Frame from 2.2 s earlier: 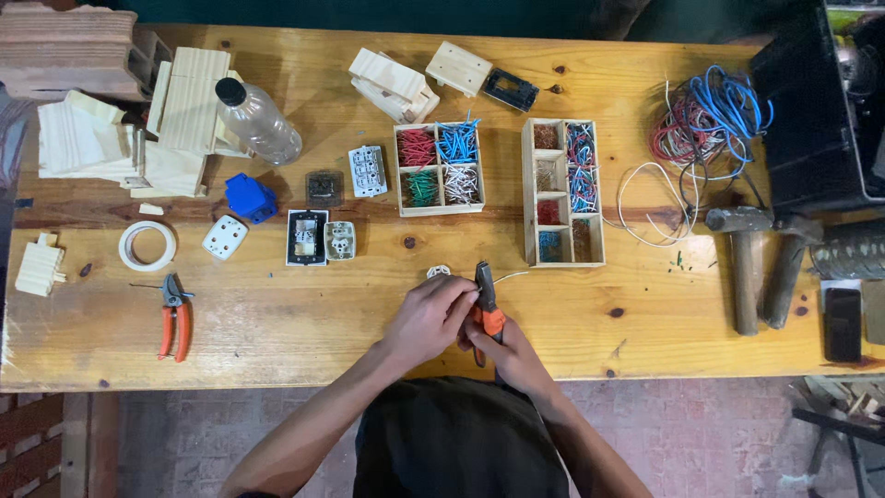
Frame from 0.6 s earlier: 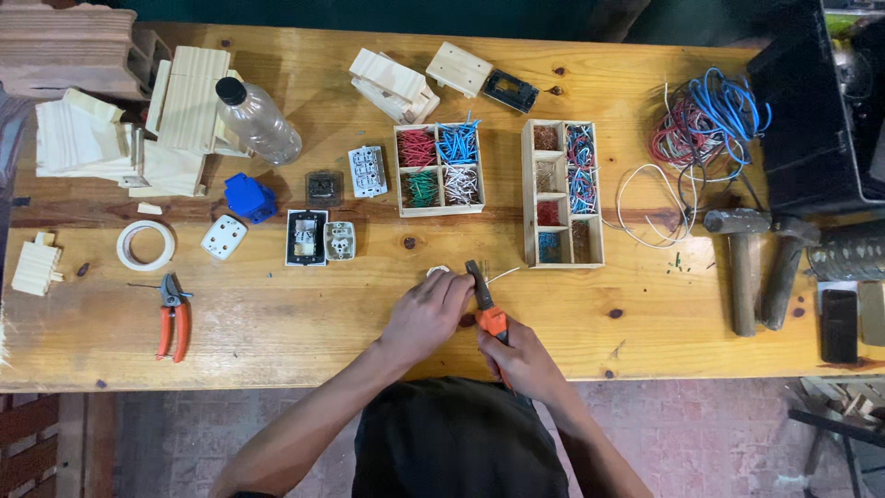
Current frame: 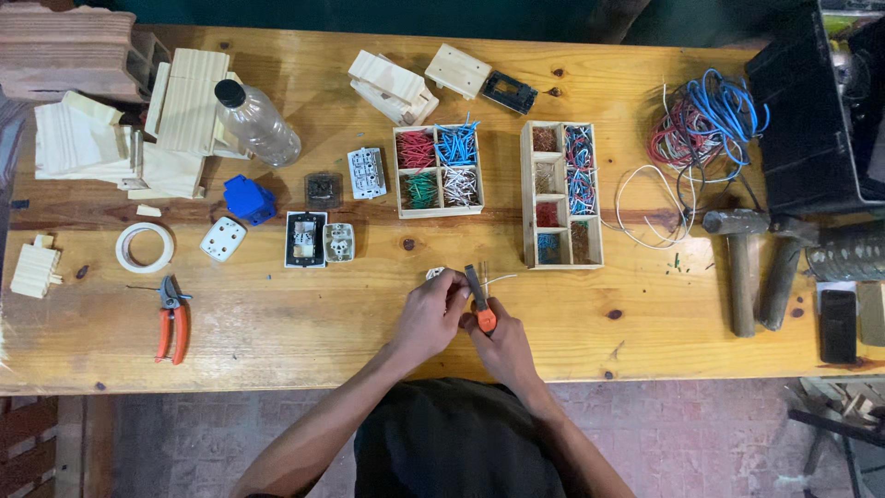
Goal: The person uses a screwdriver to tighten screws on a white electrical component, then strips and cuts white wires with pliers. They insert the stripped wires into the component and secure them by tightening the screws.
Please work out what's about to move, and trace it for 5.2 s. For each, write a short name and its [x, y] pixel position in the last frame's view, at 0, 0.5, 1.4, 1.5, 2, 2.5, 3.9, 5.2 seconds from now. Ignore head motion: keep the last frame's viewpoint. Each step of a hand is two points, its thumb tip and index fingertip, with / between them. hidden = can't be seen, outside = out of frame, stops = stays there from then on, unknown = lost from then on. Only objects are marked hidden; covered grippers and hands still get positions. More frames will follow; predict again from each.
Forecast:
orange and black combination pliers: [485, 317] [485, 313] [518, 306] [512, 309] [504, 314] [511, 315] [510, 317] [485, 340]
short partly stripped white wire: [492, 279] [493, 277] [474, 288] [470, 294] [464, 299] [466, 312] [473, 309] [461, 279]
left hand: [467, 288]/[465, 286] [470, 289]/[466, 286] [447, 276]/[457, 270] [448, 278]/[463, 274] [450, 279]/[468, 268] [448, 284]/[460, 265] [471, 300]/[479, 308] [470, 279]/[471, 277]
right hand: [470, 322]/[476, 320] [471, 324]/[471, 322] [499, 310]/[503, 313] [497, 312]/[501, 317] [485, 317]/[490, 321] [488, 320]/[495, 325] [492, 326]/[492, 325] [474, 353]/[455, 342]

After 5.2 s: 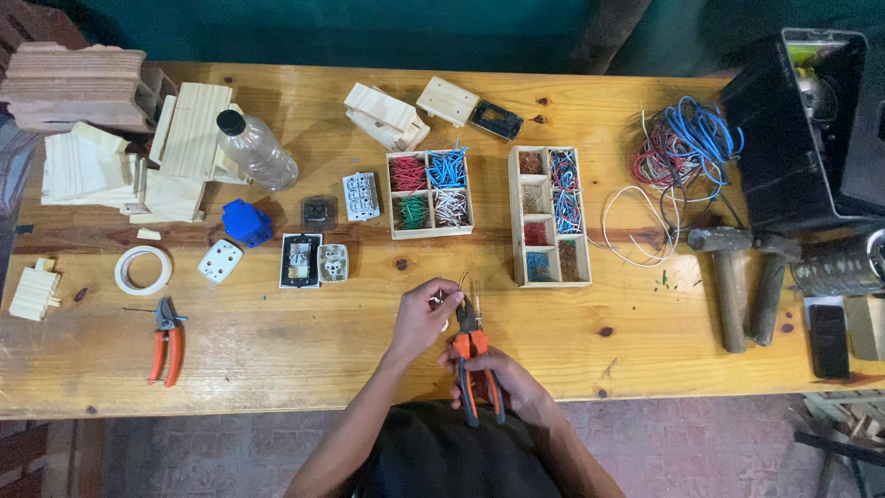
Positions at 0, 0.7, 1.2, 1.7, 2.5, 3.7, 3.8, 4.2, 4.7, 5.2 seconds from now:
orange and black combination pliers: [473, 353] [474, 336] [479, 359] [519, 328] [527, 324] stops
short partly stripped white wire: [451, 295] [447, 289] [426, 277] [441, 297] [472, 340] [474, 345] [473, 346] [467, 333] [487, 328] [614, 323]
left hand: [459, 295]/[460, 293] [450, 288]/[452, 289] [420, 266]/[421, 264] [435, 285]/[435, 283] [460, 303]/[463, 299] [442, 294]/[450, 293] [442, 295]/[454, 297] [453, 301]/[475, 303] [471, 307]/[474, 304] [514, 311]/[521, 318]
right hand: [464, 368]/[445, 358] [474, 339]/[470, 345] [485, 377]/[470, 362] [507, 351]/[520, 341] [463, 337]/[460, 333] [464, 342]/[455, 328] [464, 337]/[459, 327] [464, 333]/[456, 325] [474, 334]/[468, 329] [579, 329]/[580, 321]

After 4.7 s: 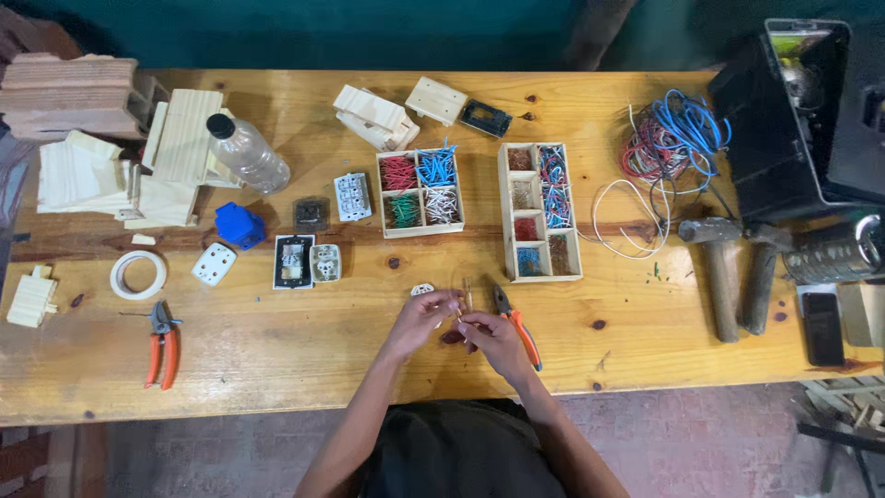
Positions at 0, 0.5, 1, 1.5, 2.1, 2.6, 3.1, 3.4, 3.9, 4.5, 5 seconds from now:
short partly stripped white wire: [460, 314] [570, 313] [598, 297] stops
long white wire: [629, 220] [629, 220] [629, 220] [624, 226] [654, 220] [676, 243] [698, 253] [706, 257] [711, 255] [712, 254] [649, 265]
left hand: [458, 301]/[461, 298] [503, 305]/[510, 312] [542, 294]/[546, 300] [541, 295]/[547, 302] [596, 261]/[597, 246] [695, 296]/[703, 290] [691, 312]/[697, 313] [701, 328]/[703, 322] [694, 341]/[704, 343] [693, 353]/[697, 353] [528, 270]/[543, 278]
right hand: [461, 328]/[456, 323] [568, 322]/[569, 314] [612, 291]/[623, 284] [626, 251]/[627, 252] [698, 250]/[687, 250] [668, 296]/[649, 292] [659, 317]/[658, 329] [680, 323]/[677, 337] [684, 338]/[676, 346] [686, 352]/[667, 357] [587, 302]/[583, 300]

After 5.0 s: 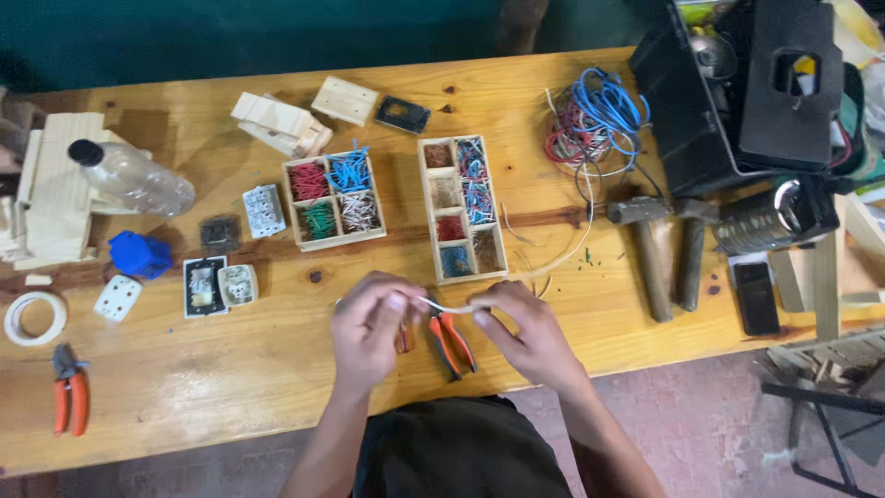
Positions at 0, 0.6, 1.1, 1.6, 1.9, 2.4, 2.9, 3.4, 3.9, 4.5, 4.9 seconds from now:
orange and black combination pliers: [447, 333] [447, 333] [442, 330] [402, 357] [398, 341] [394, 362] [389, 365] [370, 360] [388, 354] [392, 348] [403, 350]
long white wire: [539, 268] [470, 232] [481, 236] [478, 233] [477, 235] [493, 241] [493, 242] [497, 243] [497, 238] [485, 235] [497, 232]
left hand: [399, 292]/[420, 298] [354, 330]/[358, 314] [347, 310]/[352, 296] [348, 305]/[352, 298] [342, 322]/[346, 309] [361, 306]/[363, 299] [361, 306]/[362, 303] [357, 291]/[359, 279] [346, 291]/[349, 276] [360, 319]/[361, 309] [388, 327]/[385, 326]
right hand: [476, 315]/[473, 313] [424, 303]/[426, 291] [439, 364]/[446, 345] [412, 373]/[405, 354] [399, 357]/[403, 353] [391, 386]/[398, 384] [387, 390]/[389, 387] [360, 384]/[366, 374] [388, 376]/[386, 360] [393, 381]/[400, 359] [398, 385]/[398, 361]

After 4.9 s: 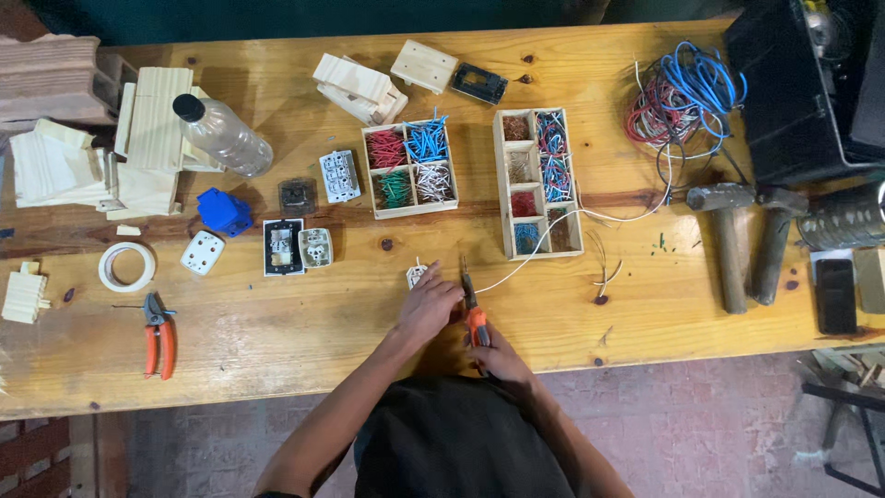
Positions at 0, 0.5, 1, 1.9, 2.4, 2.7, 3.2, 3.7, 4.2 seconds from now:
orange and black combination pliers: [476, 321] [485, 310] [514, 310] [513, 311] [516, 319] [516, 319] [512, 314] [515, 321] [455, 343]
long white wire: [581, 210] [578, 205] [601, 212] [601, 212] [610, 219] [676, 251] [680, 245] stops
short white wire piece: hidden hidden [464, 280] [474, 303] [446, 301] [428, 309] [431, 315] [412, 287] [411, 278]
left hand: [463, 298]/[460, 297] [469, 293]/[464, 295] [466, 273]/[471, 275] [478, 301]/[486, 300] [450, 298]/[458, 295] [423, 301]/[434, 289] [416, 286]/[415, 290] [407, 280]/[405, 277] [390, 271]/[388, 279]
right hand: [466, 355]/[466, 332] [475, 327]/[478, 330] [503, 329]/[503, 319] [504, 337]/[525, 308] [591, 269]/[581, 269] [647, 297]/[639, 309] [510, 329]/[526, 311] [522, 326]/[512, 337] [475, 352]/[454, 351]

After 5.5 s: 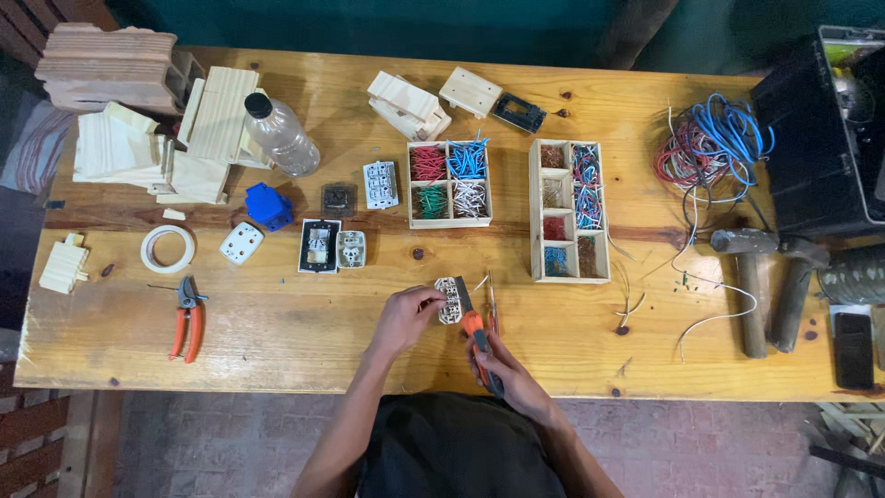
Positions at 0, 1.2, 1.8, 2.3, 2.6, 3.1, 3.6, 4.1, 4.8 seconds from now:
orange and black combination pliers: [476, 332] [504, 350] [501, 351] [486, 343] [486, 341] [488, 337] [482, 348] stops
short white wire piece: [467, 292] [466, 326] [468, 300] [480, 303] [483, 303] [479, 300] [463, 317] [464, 322] [462, 325]
left hand: [443, 305]/[447, 299] [461, 321]/[468, 326] [463, 316]/[464, 321] [458, 317]/[461, 320] [463, 314]/[461, 314] [456, 297]/[461, 316] [467, 303]/[471, 310] [470, 319]/[471, 319] [466, 322]/[469, 323]
right hand: [477, 355]/[465, 331] [504, 369]/[504, 374] [501, 373]/[498, 372] [482, 366]/[479, 353] [482, 365]/[479, 351] [482, 367]/[482, 360] [496, 384]/[492, 361] [482, 380]/[493, 341] [491, 382]/[483, 368]

